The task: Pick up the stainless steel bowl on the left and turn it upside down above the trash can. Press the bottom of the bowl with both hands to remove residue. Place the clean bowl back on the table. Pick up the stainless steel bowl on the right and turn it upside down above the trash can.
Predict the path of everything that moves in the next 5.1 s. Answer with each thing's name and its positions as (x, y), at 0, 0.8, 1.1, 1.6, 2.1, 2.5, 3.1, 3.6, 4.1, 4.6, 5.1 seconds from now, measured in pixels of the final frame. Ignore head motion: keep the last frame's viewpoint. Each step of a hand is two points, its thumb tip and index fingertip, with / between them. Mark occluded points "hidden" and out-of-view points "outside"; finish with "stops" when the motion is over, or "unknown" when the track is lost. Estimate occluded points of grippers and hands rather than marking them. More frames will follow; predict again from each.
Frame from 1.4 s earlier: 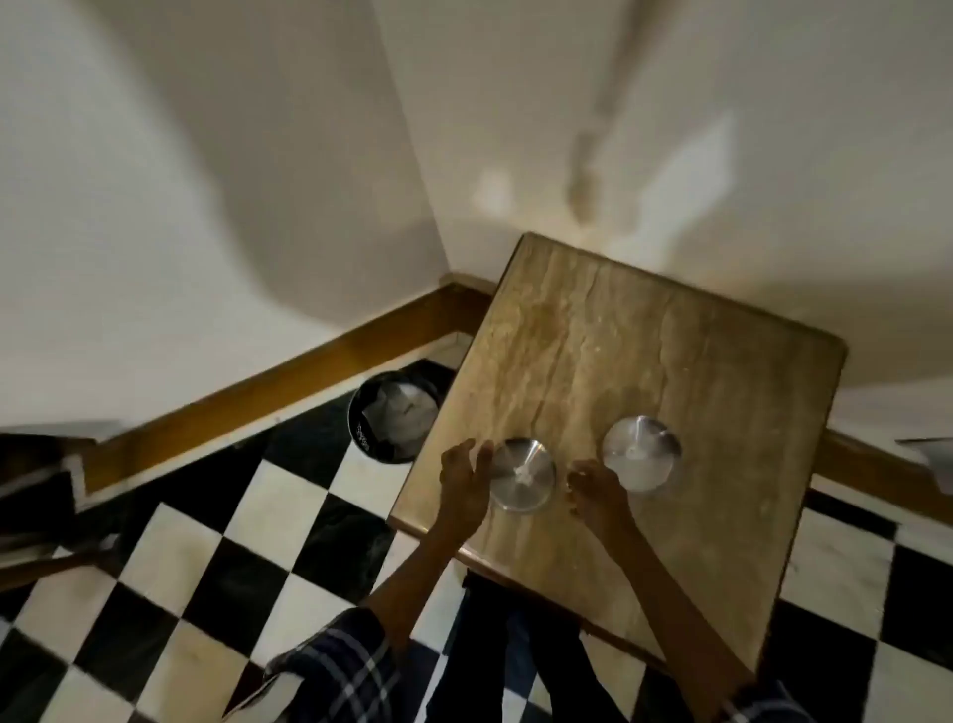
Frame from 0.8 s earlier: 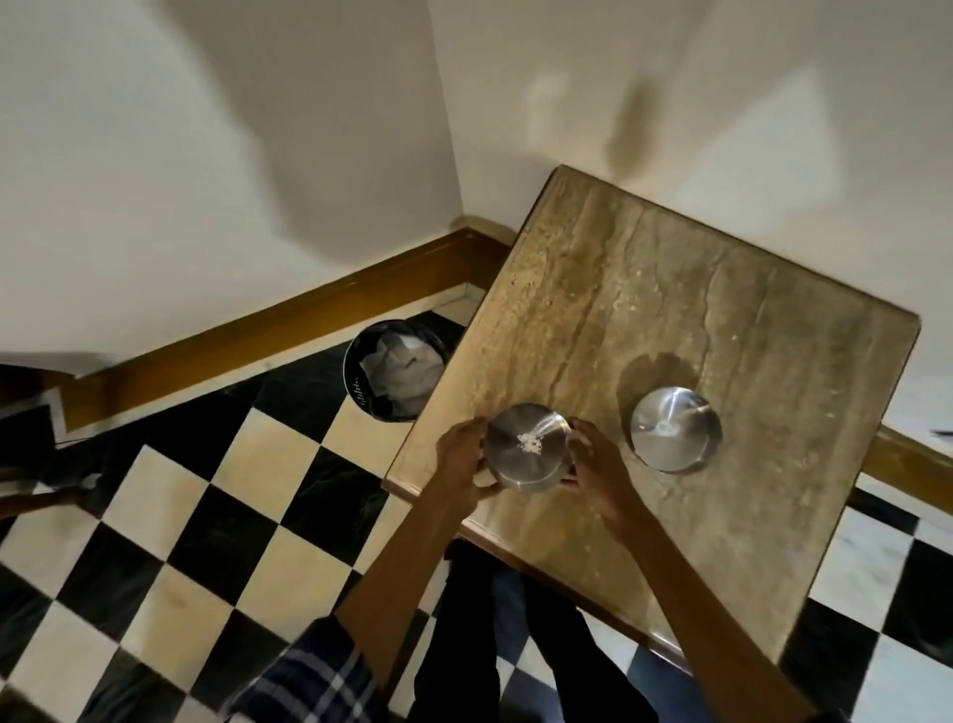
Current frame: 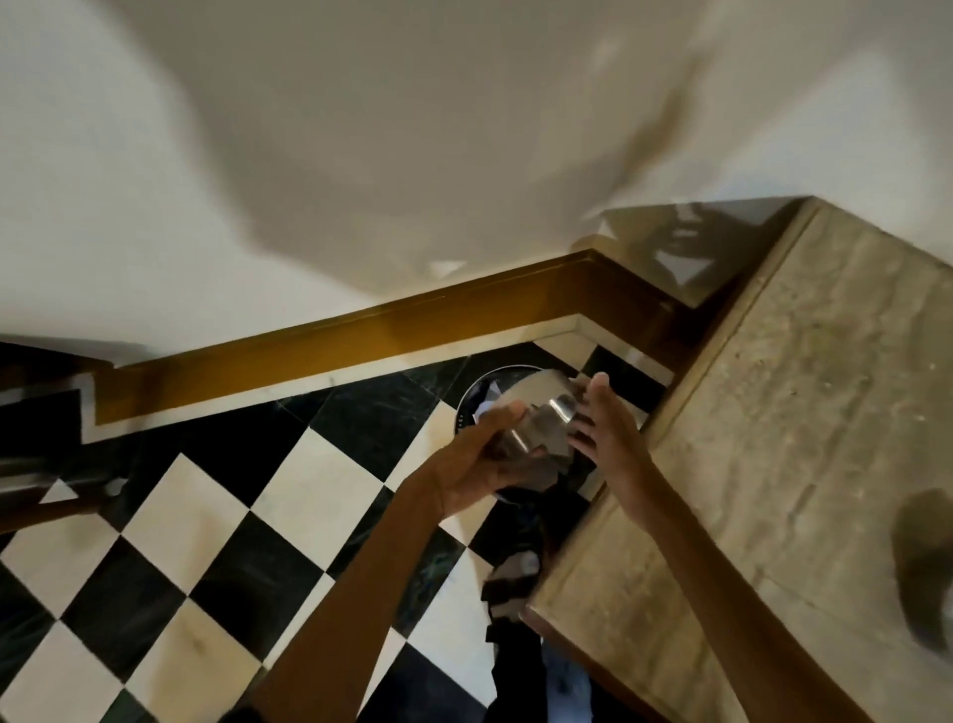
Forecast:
stainless steel bowl: (539, 419) (524, 434) (538, 426) (544, 426) (538, 436) (526, 436) (648, 421) outside outside stops
stainless steel bowl: outside outside outside outside outside outside outside outside outside (945, 609) (873, 596)
left hand: (531, 412)/(537, 412) (557, 476)/(508, 388) (559, 482)/(507, 386) (555, 479)/(505, 392) (553, 495)/(500, 397) (555, 480)/(505, 404) (600, 375)/(574, 387) outside outside outside/(942, 602) (891, 579)/(899, 616)
right hand: (594, 373)/(569, 378) (500, 484)/(525, 397) (509, 520)/(519, 421) (493, 527)/(506, 424) (494, 520)/(519, 423) (533, 469)/(539, 411) (750, 399)/(713, 380) outside outside outside outside

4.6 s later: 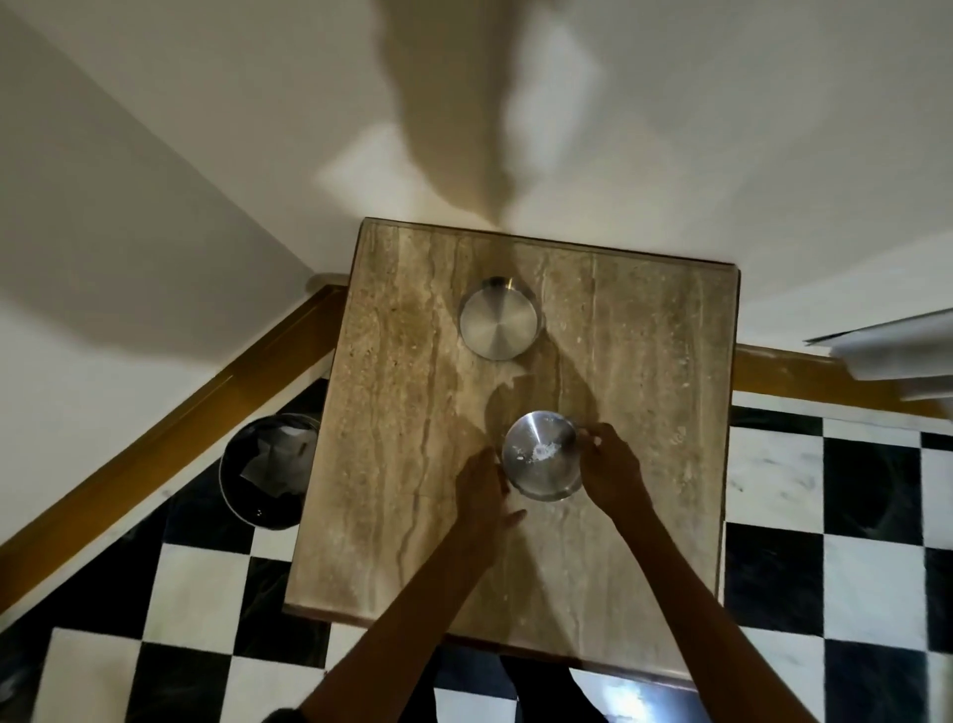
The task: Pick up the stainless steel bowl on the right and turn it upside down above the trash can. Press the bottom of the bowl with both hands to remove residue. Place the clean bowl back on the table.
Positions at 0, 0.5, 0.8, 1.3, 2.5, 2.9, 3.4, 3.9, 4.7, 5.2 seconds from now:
stainless steel bowl: (542, 455) (463, 476) (305, 490) (241, 460) (258, 470) (247, 480) (244, 485) (220, 464) (543, 408) (600, 346)
left hand: (495, 451)/(507, 458) (414, 472)/(438, 489) (233, 492)/(310, 496) (214, 479)/(217, 463) (247, 500)/(206, 456) (237, 509)/(205, 459) (238, 509)/(204, 462) (150, 483)/(199, 460) (502, 412)/(512, 394) (573, 346)/(578, 335)
right hand: (583, 435)/(583, 438) (480, 458)/(482, 452) (294, 472)/(306, 465) (207, 416)/(235, 440) (177, 572)/(197, 489) (168, 574)/(190, 489) (165, 565)/(187, 482) (228, 435)/(227, 421) (585, 392)/(578, 382) (650, 340)/(640, 330)

